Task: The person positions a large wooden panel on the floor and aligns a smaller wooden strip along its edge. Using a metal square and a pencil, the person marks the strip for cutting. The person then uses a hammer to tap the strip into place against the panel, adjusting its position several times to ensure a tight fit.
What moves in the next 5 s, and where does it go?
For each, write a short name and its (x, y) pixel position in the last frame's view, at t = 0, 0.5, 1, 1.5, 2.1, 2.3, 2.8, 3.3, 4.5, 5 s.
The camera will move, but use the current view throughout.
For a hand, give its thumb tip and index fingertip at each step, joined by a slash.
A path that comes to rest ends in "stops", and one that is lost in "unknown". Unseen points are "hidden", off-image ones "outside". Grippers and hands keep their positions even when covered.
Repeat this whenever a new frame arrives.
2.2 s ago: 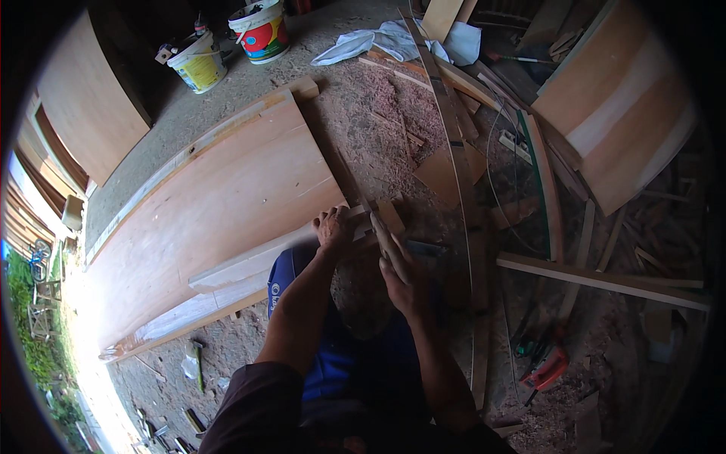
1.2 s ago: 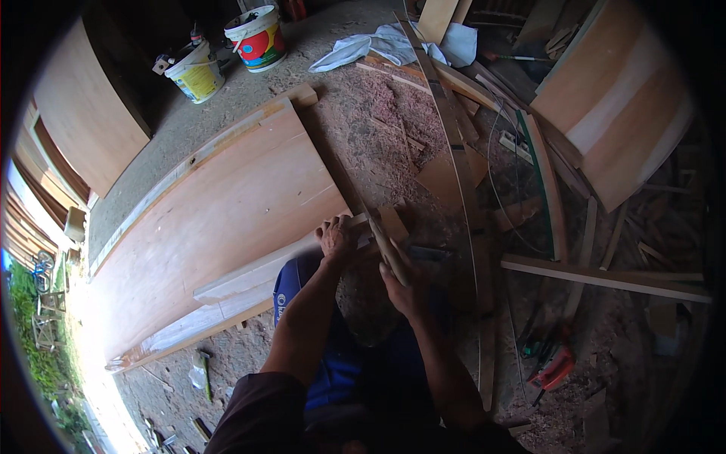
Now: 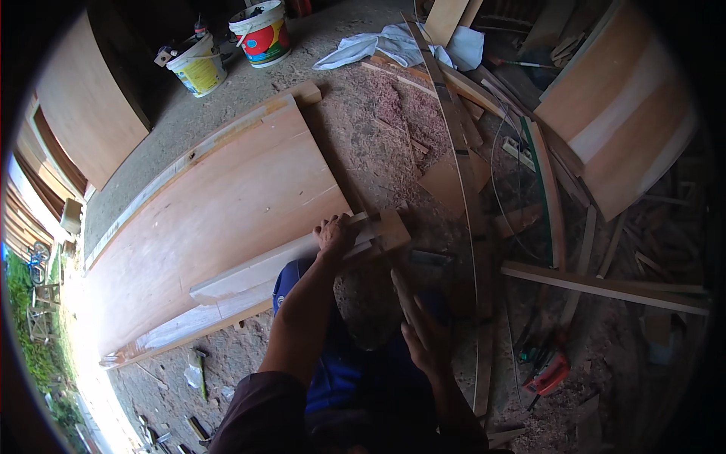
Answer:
hand saw with wooden handle: (392, 268) (389, 266) (394, 268) (387, 255) (414, 311) (391, 236) (390, 247) (395, 251) (381, 226) (379, 219)
right hand: (403, 319)/(410, 290) (404, 317)/(413, 289) (403, 317)/(410, 289) (399, 303)/(406, 275) (419, 359)/(425, 327) (402, 302)/(409, 273) (405, 307)/(409, 276) (405, 308)/(412, 279) (395, 289)/(402, 262) (392, 287)/(399, 261)

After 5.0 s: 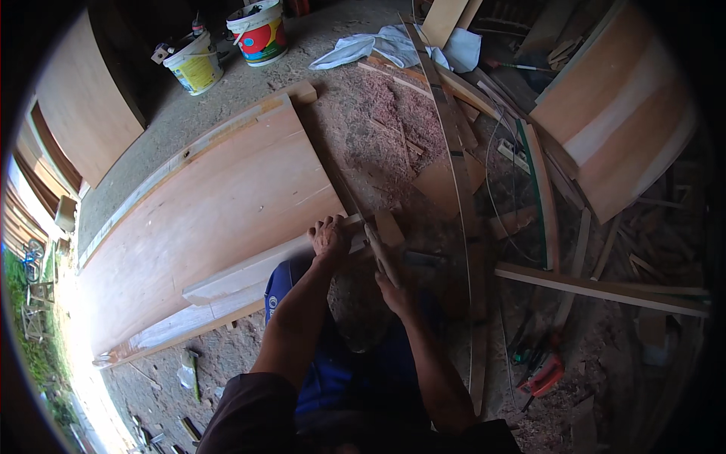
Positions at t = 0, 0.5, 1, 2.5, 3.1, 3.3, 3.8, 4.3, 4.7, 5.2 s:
hand saw with wooden handle: (365, 222) (365, 223) (364, 225) (369, 242) (376, 254) (408, 325) (407, 321) (403, 319) (392, 296) (398, 303)
right hand: (379, 291)/(385, 265) (380, 287)/(385, 261) (378, 282)/(384, 264) (382, 303)/(387, 287) (386, 309)/(392, 282) (417, 379)/(419, 345) (417, 373)/(419, 338) (410, 368)/(417, 332) (406, 346)/(408, 312) (406, 353)/(411, 320)

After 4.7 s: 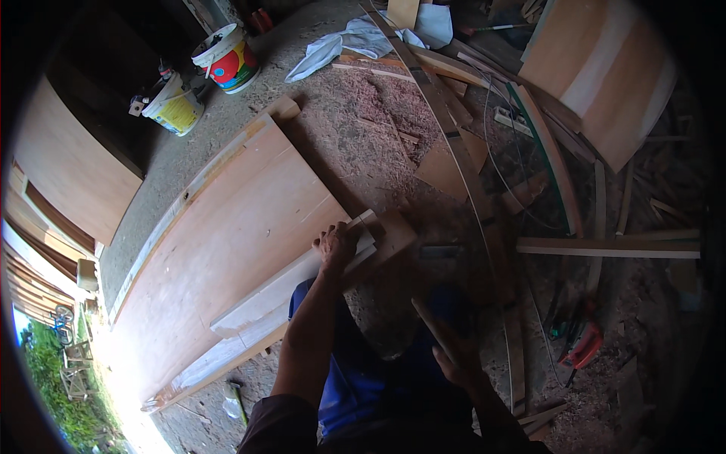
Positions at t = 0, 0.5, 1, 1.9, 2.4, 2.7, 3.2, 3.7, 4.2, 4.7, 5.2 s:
hand saw with wooden handle: (412, 299) (420, 303) (412, 298) (410, 203) (412, 190) stops
short pale wooden strip: (290, 280) (287, 281) (282, 285) (282, 280) (368, 273) (399, 298) (275, 237) (307, 245) (371, 220) (299, 235) (320, 239)
left hand: (356, 234)/(345, 228) (358, 235)/(346, 229) (356, 233)/(343, 229) (321, 259)/(315, 251) (353, 307)/(352, 288) (377, 332)/(383, 318) (274, 278)/(271, 251) (427, 296)/(434, 281) (308, 285)/(297, 265) (304, 246)/(288, 216) (278, 215)/(303, 222)
right hand: (436, 345)/(432, 312) (437, 352)/(436, 319) (436, 345)/(432, 314) (444, 267)/(433, 245) (394, 259)/(401, 220) (408, 274)/(418, 239) (427, 313)/(433, 280) (444, 319)/(451, 274) (409, 261)/(407, 260) (366, 274)/(361, 249) (402, 323)/(407, 275)

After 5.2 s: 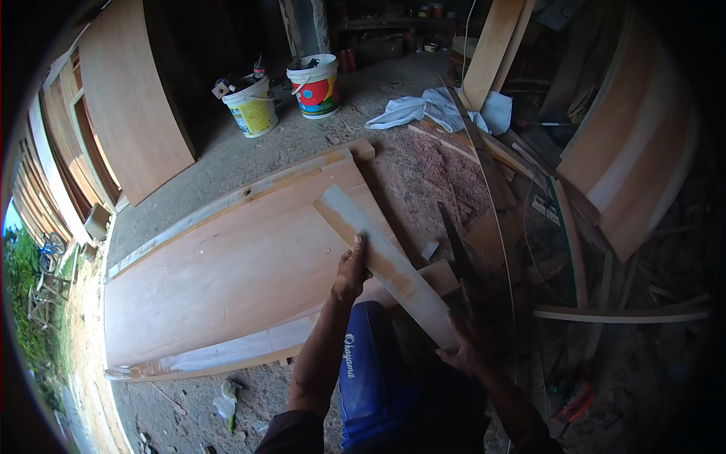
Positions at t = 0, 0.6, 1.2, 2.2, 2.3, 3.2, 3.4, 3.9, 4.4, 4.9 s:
short pale wooden strip: (388, 267) (377, 228) (367, 213) (367, 223) (365, 219) (364, 222) (369, 221) (368, 213) stops
left hand: (359, 236)/(372, 250) (337, 307)/(325, 297) (336, 308)/(332, 306) (389, 290)/(368, 265) (388, 284)/(368, 260) (385, 287)/(370, 264) (390, 287)/(376, 266) (393, 285)/(377, 265) (401, 285)/(378, 262) (399, 285)/(374, 263)
right hand: (438, 353)/(451, 312) (388, 275)/(399, 250) (373, 254)/(385, 232) (397, 284)/(397, 281) (398, 281)/(396, 280) (402, 279)/(400, 283) (406, 276)/(408, 276) (399, 259)/(403, 254) (390, 245)/(396, 238) (387, 247)/(394, 238)

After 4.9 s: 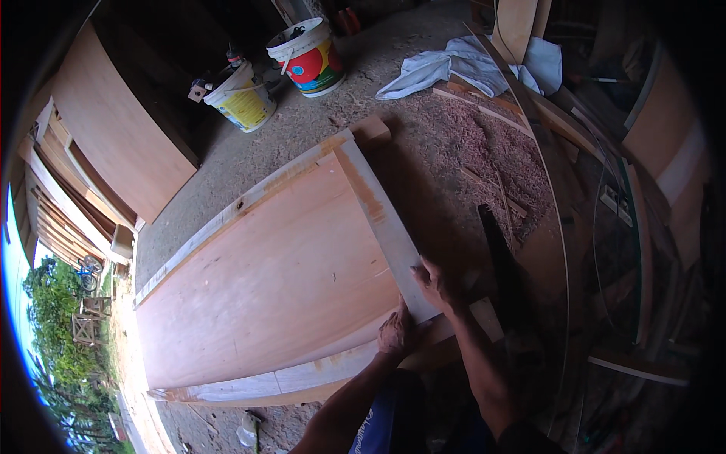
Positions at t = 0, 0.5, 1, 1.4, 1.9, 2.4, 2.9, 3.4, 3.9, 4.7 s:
short pale wooden strip: (385, 225) (395, 226) (401, 234) (392, 233) (397, 236) (393, 233) (400, 237) stops
left hand: (428, 323)/(398, 293) (429, 322)/(402, 291) (428, 322)/(403, 291) (415, 318)/(393, 295) (417, 319)/(403, 306) (414, 317)/(402, 303) (408, 318)/(389, 290) (364, 358)/(349, 329) (339, 392)/(328, 380) (253, 418)/(251, 418)
right hand: (412, 274)/(422, 260) (422, 270)/(427, 259) (444, 313)/(440, 301) (444, 309)/(431, 299) (447, 316)/(437, 306) (430, 300)/(435, 303) (447, 316)/(456, 305) (522, 415)/(529, 405) (546, 385)/(553, 374) (507, 400)/(513, 385)

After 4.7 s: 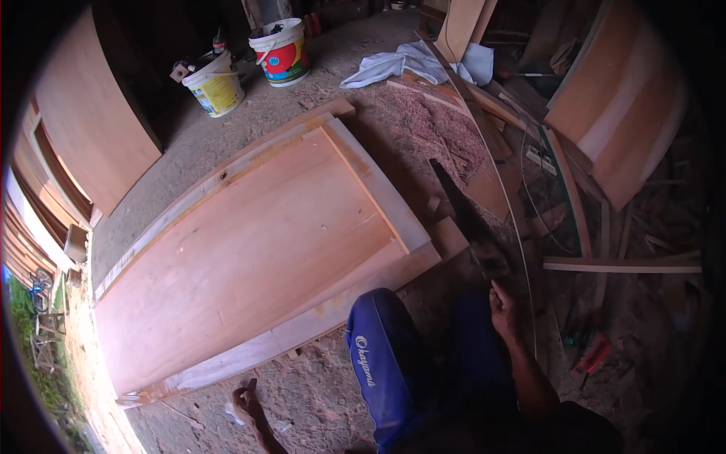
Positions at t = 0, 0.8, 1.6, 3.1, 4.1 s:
hammer with green handle: (248, 402) (438, 264) (405, 296) (435, 279) (434, 276)
left hand: (248, 387)/(245, 389) (428, 266)/(428, 262) (381, 294)/(389, 290) (347, 315)/(363, 315) (345, 293)/(358, 281)
right hand: (491, 297)/(492, 282) (434, 287)/(431, 284) (402, 290)/(402, 283) (421, 278)/(429, 280) (436, 267)/(429, 271)

